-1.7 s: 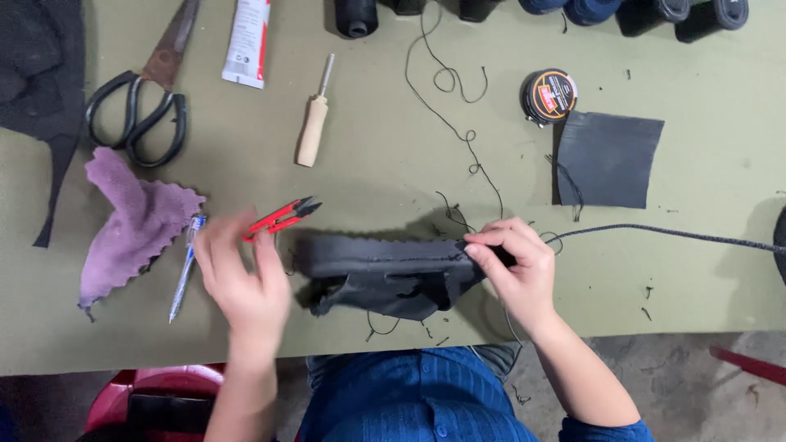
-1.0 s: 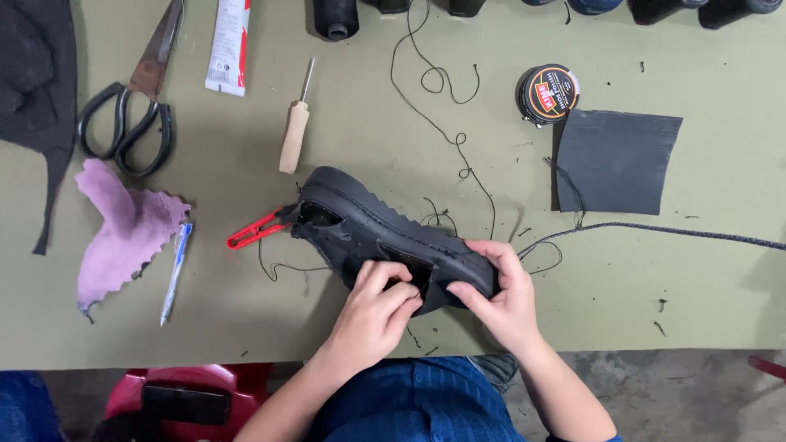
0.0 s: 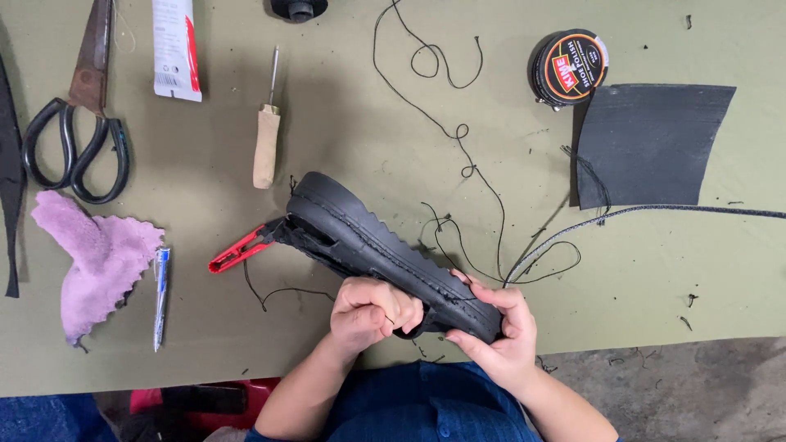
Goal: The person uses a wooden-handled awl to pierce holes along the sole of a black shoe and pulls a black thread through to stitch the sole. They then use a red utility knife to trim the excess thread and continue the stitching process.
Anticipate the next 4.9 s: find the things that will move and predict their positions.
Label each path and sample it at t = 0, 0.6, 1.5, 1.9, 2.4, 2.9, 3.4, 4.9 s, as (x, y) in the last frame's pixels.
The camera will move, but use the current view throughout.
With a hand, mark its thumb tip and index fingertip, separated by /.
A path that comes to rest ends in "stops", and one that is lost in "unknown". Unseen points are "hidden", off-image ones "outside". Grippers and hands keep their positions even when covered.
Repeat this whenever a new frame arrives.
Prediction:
black sandal shoe: (391, 255) (396, 250) (420, 239) (459, 236) (417, 241) (410, 239) (407, 229) (405, 236)
wooden-handled awl: (268, 133) (268, 133) (268, 133) (268, 133) (273, 115) (352, 251) (408, 259) (427, 312)
black stitching thread: (292, 290) (299, 291) (524, 187) stops
left hand: (382, 315)/(389, 331) (401, 316)/(408, 334) (250, 360)/(245, 332) (475, 277)/(457, 207) (297, 166)/(301, 125) (373, 276)/(356, 234) (426, 280)/(414, 258) (433, 342)/(429, 294)
right hand: (451, 336)/(474, 294) (459, 248)/(465, 251) (508, 291)/(502, 293) (505, 279)/(509, 289) (501, 294)/(498, 290) (449, 325)/(452, 294) (475, 305)/(477, 301) (466, 313)/(482, 280)

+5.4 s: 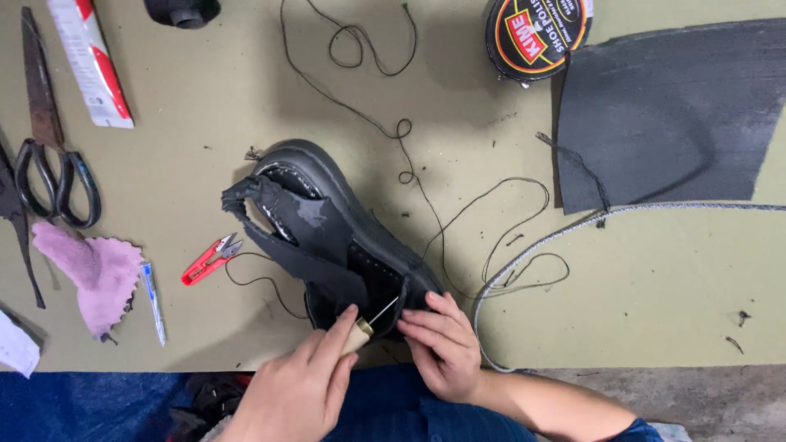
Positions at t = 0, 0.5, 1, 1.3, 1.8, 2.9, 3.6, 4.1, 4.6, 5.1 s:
black sandal shoe: (338, 243) (332, 238) (334, 233) (332, 232) (339, 225) (337, 249) (304, 286) (299, 302) (308, 303) (328, 287)
wooden-handled awl: (359, 333) (363, 334) (371, 328) (374, 323) (377, 319) (356, 319) (339, 338) (326, 357) (339, 352) (366, 339)
black stitching thread: (497, 184) (497, 184) (497, 184) (497, 184) (497, 184) (497, 184) (497, 184) (417, 276) (479, 234) (458, 223)
left hand: (350, 359)/(352, 309) (359, 353)/(356, 305) (367, 344)/(361, 298) (370, 338)/(364, 294) (372, 338)/(367, 291) (350, 336)/(357, 303) (326, 361)/(338, 325) (308, 382)/(326, 352) (326, 378)/(335, 348) (351, 367)/(358, 337)
right hand: (412, 333)/(402, 324) (416, 327)/(399, 328) (417, 327)/(399, 328) (417, 325)/(399, 328) (419, 326)/(400, 331) (414, 364)/(424, 317) (351, 397)/(367, 357) (346, 352)/(330, 295) (476, 282)/(456, 287) (401, 290)/(401, 274)

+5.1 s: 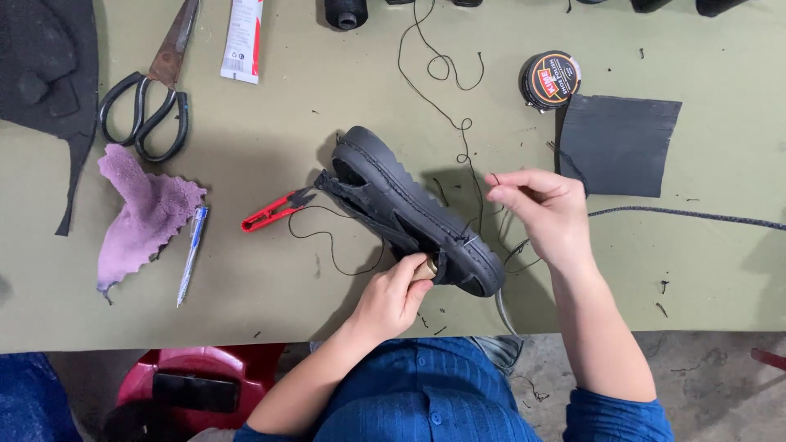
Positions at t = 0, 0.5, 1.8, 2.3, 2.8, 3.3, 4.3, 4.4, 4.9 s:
black sandal shoe: (411, 211) (418, 206) (419, 179) (390, 200) (386, 205) (375, 215) (382, 222) stops
wooden-handled awl: (426, 269) (434, 265) (460, 230) (437, 241) (438, 247) (433, 256) (430, 272) (431, 272) (429, 285)
black stitching thread: (489, 196) (488, 224) (494, 188) (467, 186) (463, 186) (530, 266) stops
left hand: (424, 280)/(426, 261) (439, 276)/(430, 259) (463, 236)/(452, 249) (436, 238)/(450, 256) (434, 246)/(448, 265) (443, 267)/(423, 272) (433, 280)/(429, 287) (433, 286)/(427, 295) (431, 290)/(433, 308)
right hand: (492, 193)/(494, 180) (494, 224)/(497, 215) (483, 206)/(502, 186) (460, 204)/(475, 187) (459, 208)/(469, 193) (455, 214)/(462, 206) (459, 222)/(467, 212) (461, 226)/(468, 216) (461, 232)/(469, 221)

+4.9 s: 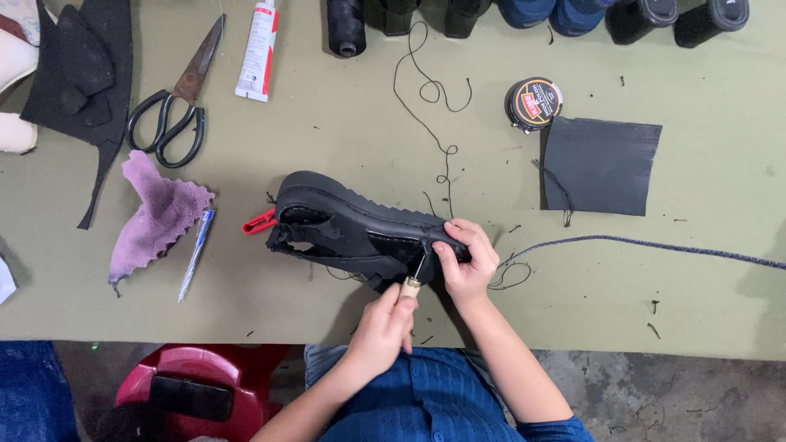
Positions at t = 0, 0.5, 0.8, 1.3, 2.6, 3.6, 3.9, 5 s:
black sandal shoe: (362, 231) (361, 235) (360, 238) (379, 213) (391, 199) stops
wooden-handled awl: (409, 290) (408, 301) (404, 305) (382, 307) (397, 282) (397, 280) (396, 284) (386, 284)
left hand: (411, 294)/(413, 312) (406, 303)/(413, 319) (401, 305)/(413, 328) (384, 318)/(378, 327) (401, 295)/(382, 302) (398, 289)/(395, 300) (399, 293)/(389, 305) (391, 295)/(373, 303)
right hand: (439, 239)/(448, 229) (439, 244)/(447, 231) (439, 247)/(447, 232) (453, 226)/(455, 212) (437, 247)/(456, 219) (434, 246)/(444, 238) (433, 245)/(442, 221) (430, 232)/(437, 212)

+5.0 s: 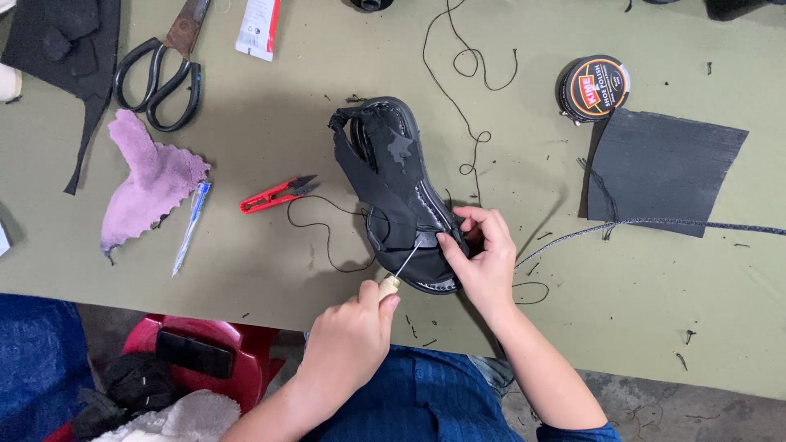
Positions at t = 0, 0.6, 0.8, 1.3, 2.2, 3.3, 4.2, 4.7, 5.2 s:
black sandal shoe: (398, 194) (399, 195) (400, 196) (399, 194) (399, 193) (396, 195) (398, 196) (402, 193) (411, 216)
wooden-handled awl: (388, 287) (390, 274) (391, 273) (387, 267) (388, 261) (387, 266) (397, 269) (416, 211) (435, 153)
black stitching thread: (330, 255) (330, 255) (330, 255) (330, 255) (330, 242) (327, 242) (342, 209) (472, 224) (475, 214)
left hand: (392, 301)/(372, 306) (393, 286)/(377, 286) (391, 285)/(376, 286) (388, 279)/(367, 285) (390, 274)/(368, 279) (389, 279)/(367, 284) (391, 285)/(389, 278) (180, 422)/(176, 389) (421, 167)/(435, 134)
right hand: (444, 235)/(455, 213) (444, 232)/(451, 220) (443, 232)/(451, 220) (442, 230)/(440, 228) (441, 229)/(440, 225) (453, 230)/(452, 226) (445, 230)/(447, 227) (488, 216)/(475, 210) (476, 236)/(486, 201)

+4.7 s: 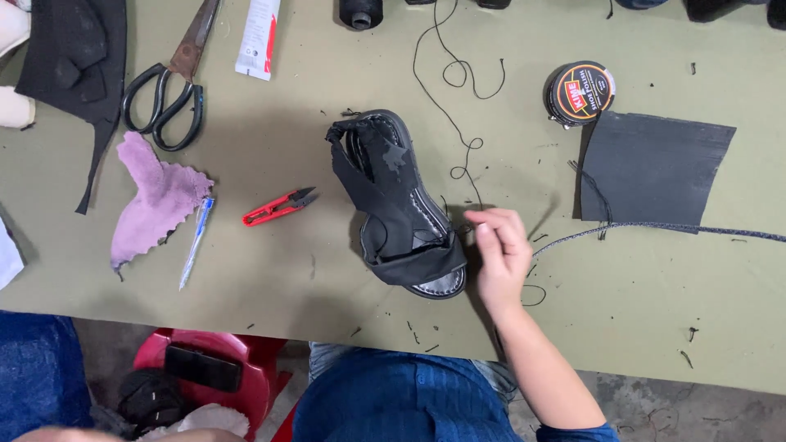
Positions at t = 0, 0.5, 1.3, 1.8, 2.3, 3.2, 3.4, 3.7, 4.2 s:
black sandal shoe: (398, 204) (408, 225) (402, 234) (404, 223) (413, 199) (387, 189) (387, 189) (395, 192) (395, 197)
wooden-handled awl: (412, 221) (428, 164) (423, 172) (421, 169) (427, 169) (217, 157) (218, 226) (397, 254) (426, 256)
black stitching thread: (467, 231) (470, 222) (457, 238) (475, 227) (522, 224) (453, 191) stops
left hand: (188, 431)/(184, 399) (415, 178)/(427, 147) (404, 170)/(406, 162) (418, 156)/(403, 173) (414, 157)/(420, 159) (244, 177)/(251, 161) (267, 243)/(281, 241) (390, 266)/(408, 237) (418, 261)/(404, 269)
right hand: (482, 223)/(469, 218) (472, 243)/(480, 208) (556, 260)/(543, 272) (603, 277)/(595, 297) (679, 306)/(658, 315) unknown

